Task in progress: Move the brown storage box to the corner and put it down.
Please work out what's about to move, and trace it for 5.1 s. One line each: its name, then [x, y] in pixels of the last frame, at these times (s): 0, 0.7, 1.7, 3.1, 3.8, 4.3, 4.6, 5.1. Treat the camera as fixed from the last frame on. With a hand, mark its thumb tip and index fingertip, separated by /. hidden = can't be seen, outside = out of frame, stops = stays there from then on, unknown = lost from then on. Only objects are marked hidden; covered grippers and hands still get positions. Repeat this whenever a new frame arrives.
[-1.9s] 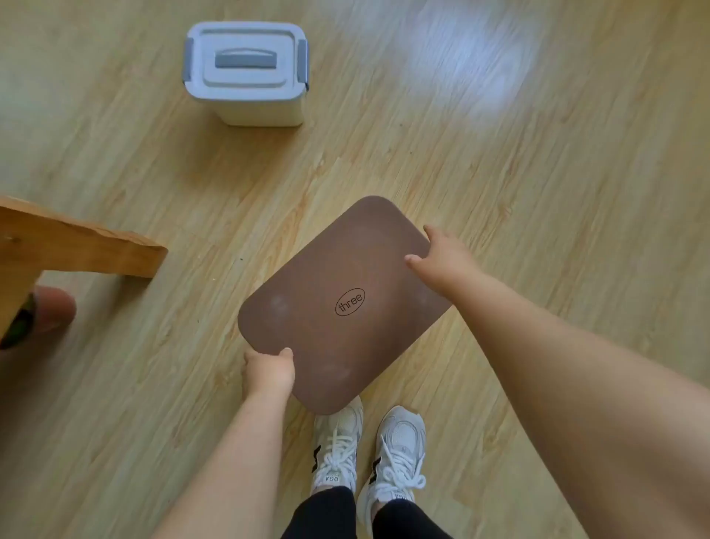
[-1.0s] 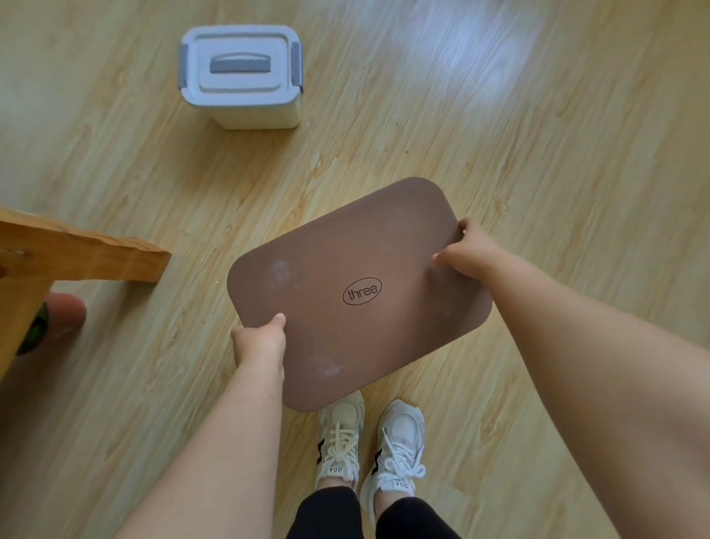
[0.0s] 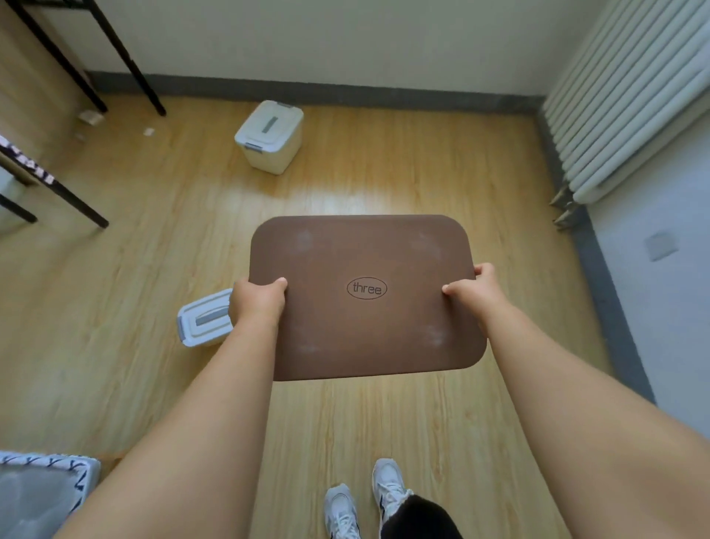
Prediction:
storage box with brown lid: [367, 292] [489, 166] [532, 52] [502, 84] [486, 111] [485, 118] stops
left hand: [282, 277]/[266, 282] [429, 131]/[408, 139] [497, 8]/[477, 15] [480, 64]/[469, 68] [465, 97]/[460, 98] [467, 108]/[459, 105] [477, 115]/[471, 104] [478, 121]/[473, 104]
right hand: [445, 287]/[465, 273] [566, 161]/[586, 157] [587, 44]/[606, 51] [536, 76]/[547, 76] [515, 104]/[520, 102] [510, 112]/[522, 108] [505, 111]/[511, 102] [501, 116]/[513, 106]

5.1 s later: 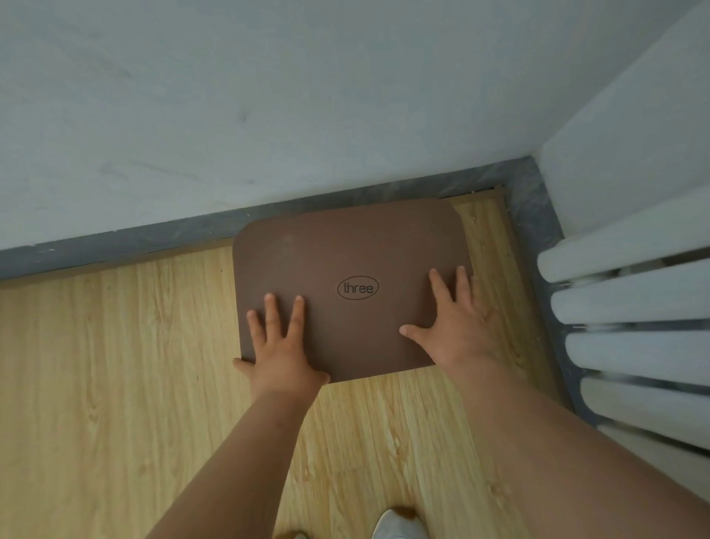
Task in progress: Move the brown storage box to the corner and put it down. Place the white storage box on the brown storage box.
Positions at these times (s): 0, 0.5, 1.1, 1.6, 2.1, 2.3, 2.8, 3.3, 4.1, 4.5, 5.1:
storage box with brown lid: [357, 289] [363, 270] [366, 256] [363, 239] stops
left hand: [324, 371]/[293, 293] [327, 347]/[273, 286] [331, 337]/[284, 286] [284, 365]/[245, 304] outside outside unknown
right hand: [403, 323]/[437, 264] [420, 308]/[477, 262] [435, 294]/[471, 242] [394, 339]/[414, 275] outside/[60, 433] outside unknown

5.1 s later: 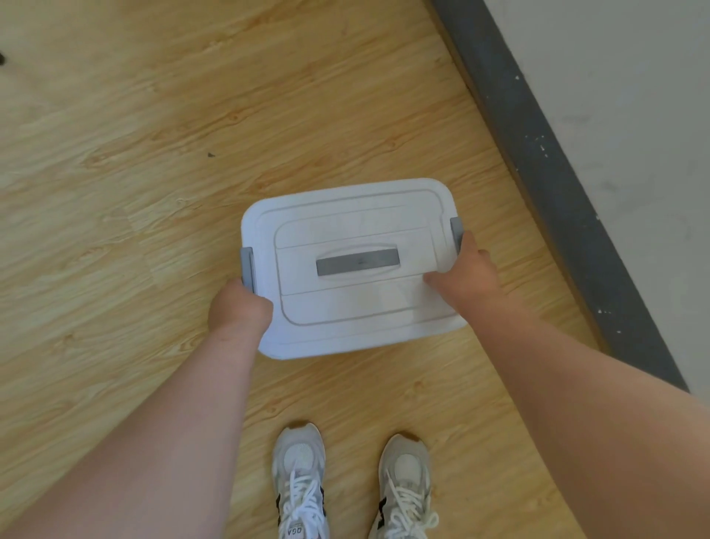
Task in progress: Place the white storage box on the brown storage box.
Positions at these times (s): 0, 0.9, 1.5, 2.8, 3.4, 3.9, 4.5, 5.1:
larger white storage box with gray handle: [356, 266] [451, 330] [587, 509] outside outside outside outside outside
left hand: [260, 303]/[256, 291] [304, 416]/[297, 368] outside outside outside outside outside outside
right hand: [428, 274]/[470, 232] [659, 483]/outside outside outside outside outside outside outside

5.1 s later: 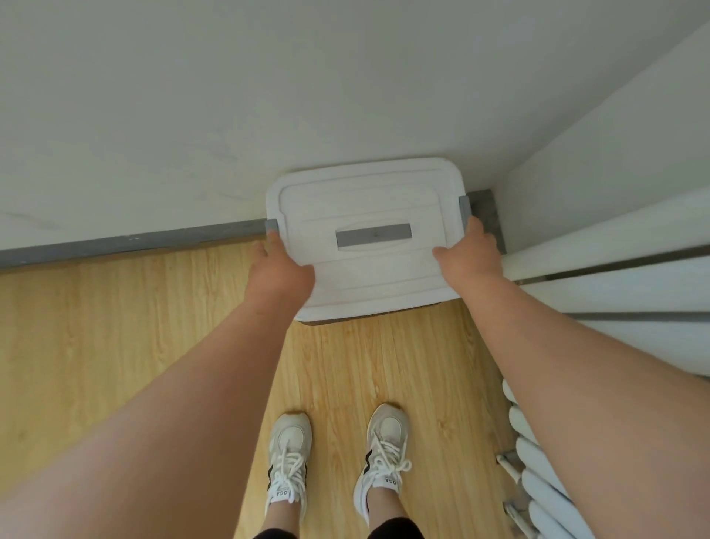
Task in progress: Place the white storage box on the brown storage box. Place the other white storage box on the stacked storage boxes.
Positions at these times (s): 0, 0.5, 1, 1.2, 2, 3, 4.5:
left hand: [303, 265]/[267, 224] [267, 346]/[243, 294] [180, 470]/[145, 412] outside outside unknown
right hand: [439, 246]/[469, 219] [395, 305]/[433, 268] [263, 443]/[297, 361] outside/[205, 476] outside unknown

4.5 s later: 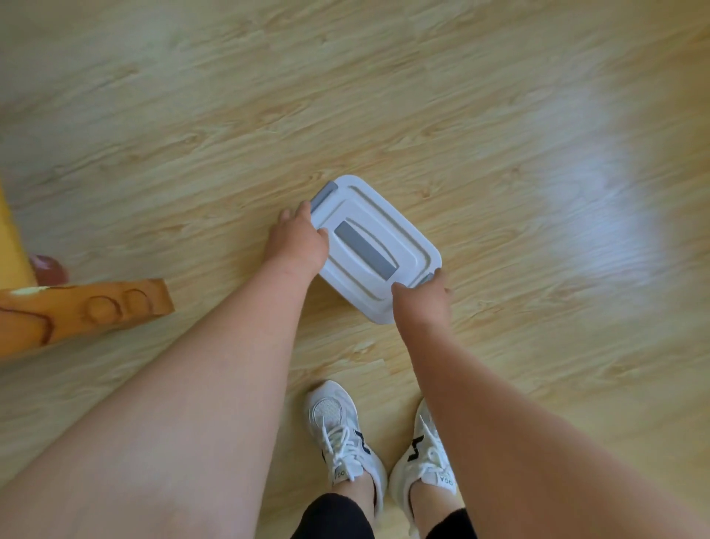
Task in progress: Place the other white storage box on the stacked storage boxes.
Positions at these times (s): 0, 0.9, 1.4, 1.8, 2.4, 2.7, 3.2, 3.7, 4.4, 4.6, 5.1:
small white storage box with gray handle: [367, 249] [370, 251] [494, 197] outside outside outside outside outside outside outside outside
left hand: [321, 224]/[301, 196] [304, 233]/[289, 215] [381, 151]/[347, 138] outside unknown
right hand: [403, 288]/[436, 270] [414, 279]/[449, 256] [678, 260]/[687, 200] outside unknown

